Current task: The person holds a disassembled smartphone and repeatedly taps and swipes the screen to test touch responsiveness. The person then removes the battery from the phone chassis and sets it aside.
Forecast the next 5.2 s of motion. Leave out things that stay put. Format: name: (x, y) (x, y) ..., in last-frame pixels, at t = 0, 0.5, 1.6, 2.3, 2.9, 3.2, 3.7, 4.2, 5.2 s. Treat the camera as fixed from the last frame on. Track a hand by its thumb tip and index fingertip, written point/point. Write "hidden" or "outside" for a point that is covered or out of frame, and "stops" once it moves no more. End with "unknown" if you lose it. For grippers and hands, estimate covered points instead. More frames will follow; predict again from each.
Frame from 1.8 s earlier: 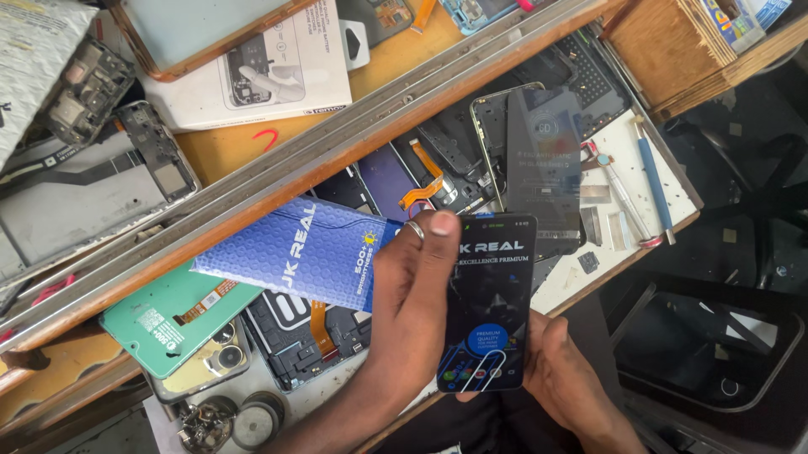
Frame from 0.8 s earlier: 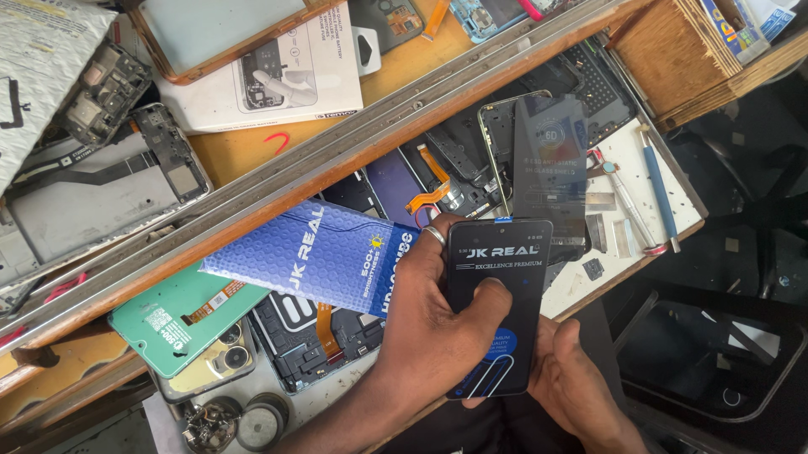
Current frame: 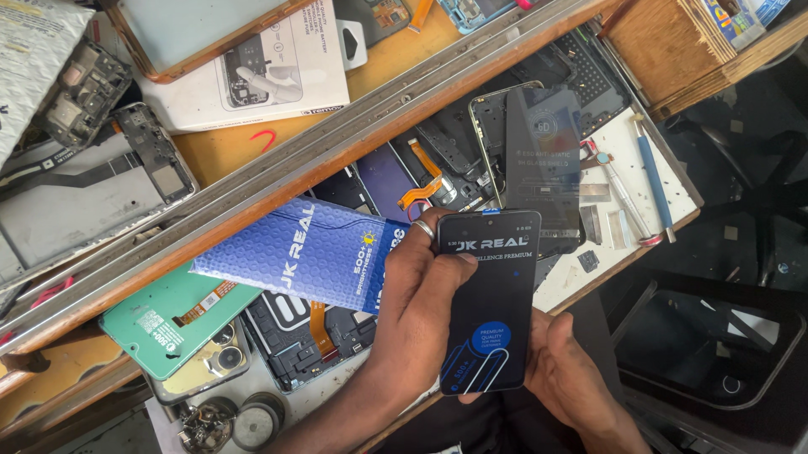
black smartphone with JK REAL screen film: (487, 301) (561, 306) (643, 347) (595, 336) (556, 330) (551, 339) (541, 333) (532, 336) (534, 344)
left hand: (465, 260)/(486, 231) (568, 255)/(574, 242) (657, 306)/(676, 270) (620, 356)/(623, 248) (553, 348)/(564, 266) (549, 355)/(560, 277) (541, 344)/(544, 265) (526, 340)/(532, 265) (518, 347)/(533, 278)
right hand: (574, 313)/(489, 307) (647, 319)/(539, 309) (747, 360)/(596, 346) (730, 388)/(562, 347) (674, 372)/(539, 345) (664, 375)/(532, 353) (654, 371)/(523, 344) (641, 368)/(517, 344) (640, 381)/(514, 350)

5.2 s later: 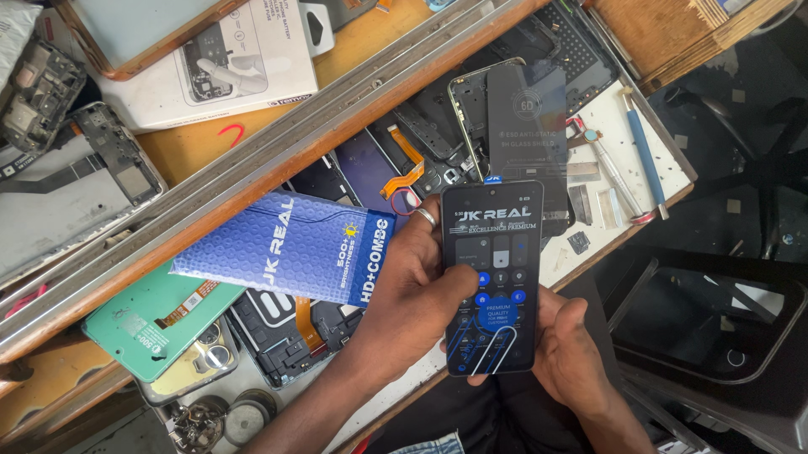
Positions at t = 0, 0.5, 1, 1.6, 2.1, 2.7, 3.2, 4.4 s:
black smartphone with JK REAL screen film: (492, 277) (486, 275) (484, 280) (482, 286) (477, 288) (475, 290) (474, 288) (469, 286)
left hand: (472, 274)/(486, 215) (467, 256)/(485, 213) (459, 267)/(479, 227) (453, 229)/(478, 230) (446, 230)/(474, 233) (444, 236)/(473, 229) (458, 247)/(471, 228) (429, 218)/(464, 234)
right hand: (584, 304)/(483, 292) (580, 302)/(477, 292) (575, 306)/(477, 297) (578, 313)/(479, 292) (570, 314)/(471, 299) (569, 318)/(466, 302) (569, 314)/(469, 299) (564, 312)/(463, 293)

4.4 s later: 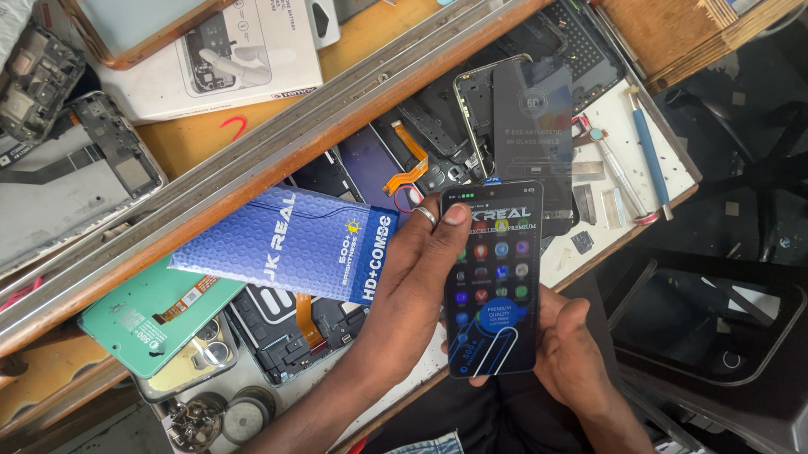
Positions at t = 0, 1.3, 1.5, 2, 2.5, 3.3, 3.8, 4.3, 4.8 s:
left hand: (456, 210)/(489, 227) (425, 210)/(470, 228) (438, 213)/(476, 229) (475, 249)/(486, 233) (458, 233)/(490, 218) (467, 222)/(489, 235) (473, 264)/(495, 220) (467, 253)/(495, 222) (461, 249)/(494, 220)
right hand: (588, 304)/(481, 288) (581, 317)/(484, 297) (580, 318)/(482, 301) (585, 321)/(480, 304) (599, 305)/(489, 297) (590, 323)/(485, 306) (591, 312)/(492, 301) (597, 304)/(488, 294) (599, 303)/(491, 294)

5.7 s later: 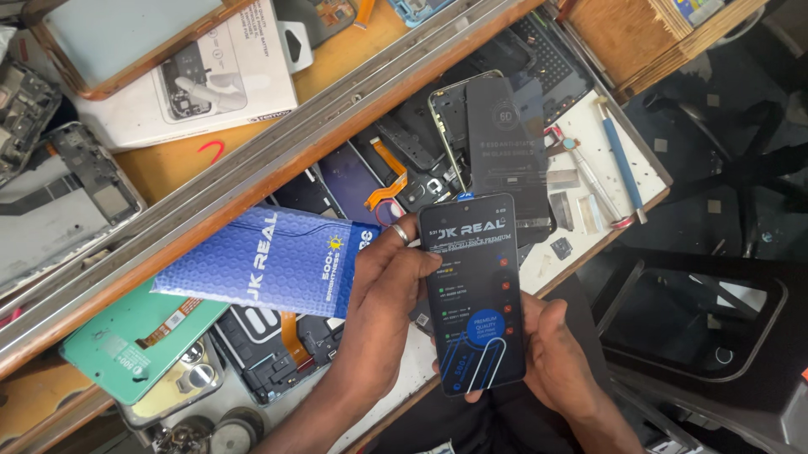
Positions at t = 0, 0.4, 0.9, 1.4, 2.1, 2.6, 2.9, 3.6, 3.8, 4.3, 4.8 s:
left hand: (427, 259)/(456, 232) (427, 257)/(457, 230) (432, 263)/(462, 241) (436, 262)/(460, 233) (442, 232)/(463, 227) (466, 258)/(463, 227) (437, 249)/(461, 234) (425, 240)/(456, 234) (453, 249)/(465, 225) (441, 267)/(459, 229) (422, 223)/(460, 239)

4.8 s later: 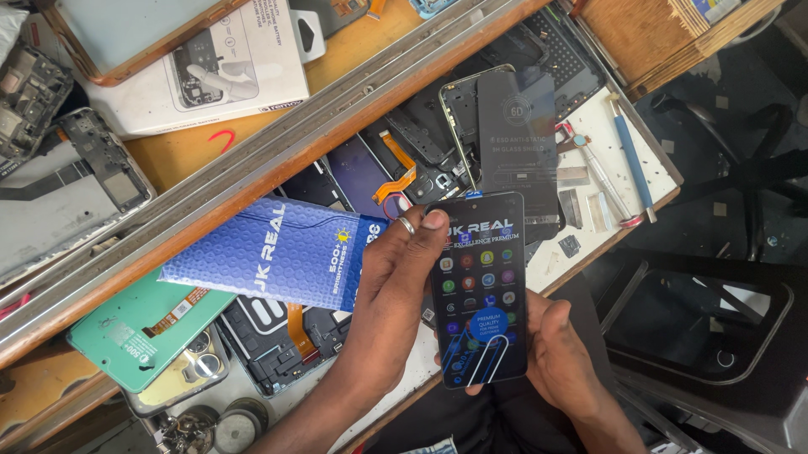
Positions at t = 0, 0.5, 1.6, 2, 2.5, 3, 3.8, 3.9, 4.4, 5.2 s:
left hand: (432, 217)/(470, 235) (416, 214)/(466, 237) (421, 216)/(464, 241) (406, 208)/(459, 229) (406, 211)/(462, 226) (406, 208)/(462, 228) (408, 204)/(465, 223) (406, 206)/(464, 222) (407, 211)/(470, 223) (403, 211)/(463, 215)
right hand: (567, 299)/(474, 293) (570, 305)/(471, 297) (566, 311)/(477, 294) (505, 320)/(466, 288) (472, 354)/(463, 281) (489, 327)/(466, 276) (472, 363)/(465, 278) (472, 362)/(465, 279) (460, 364)/(466, 287) (498, 324)/(481, 272)

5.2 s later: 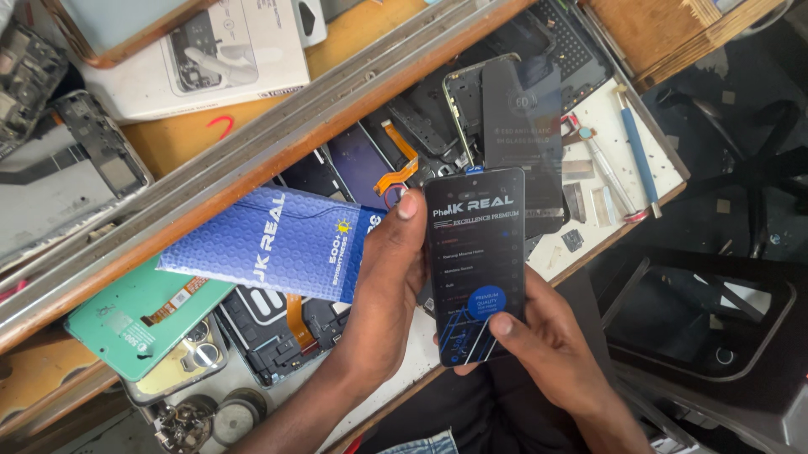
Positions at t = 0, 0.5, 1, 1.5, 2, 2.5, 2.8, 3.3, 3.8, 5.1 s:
black smartphone with JK REAL screen film: (477, 266) (473, 244) (478, 246) (493, 247) (499, 244) (502, 245) stops
left hand: (402, 196)/(463, 202) (394, 193)/(466, 181) (398, 195)/(466, 187) (459, 231)/(477, 194) (481, 283)/(478, 191) (486, 288)/(484, 192) (488, 298)/(487, 195) (487, 296)/(489, 196) (484, 294)/(483, 189) (489, 294)/(486, 189)
right hand: (497, 315)/(481, 262) (513, 298)/(479, 239) (513, 318)/(476, 241) (526, 297)/(487, 243) (531, 291)/(501, 241) (518, 283)/(496, 241) (510, 273)/(495, 246) (534, 267)/(497, 244) (540, 267)/(499, 241) (532, 278)/(501, 241)

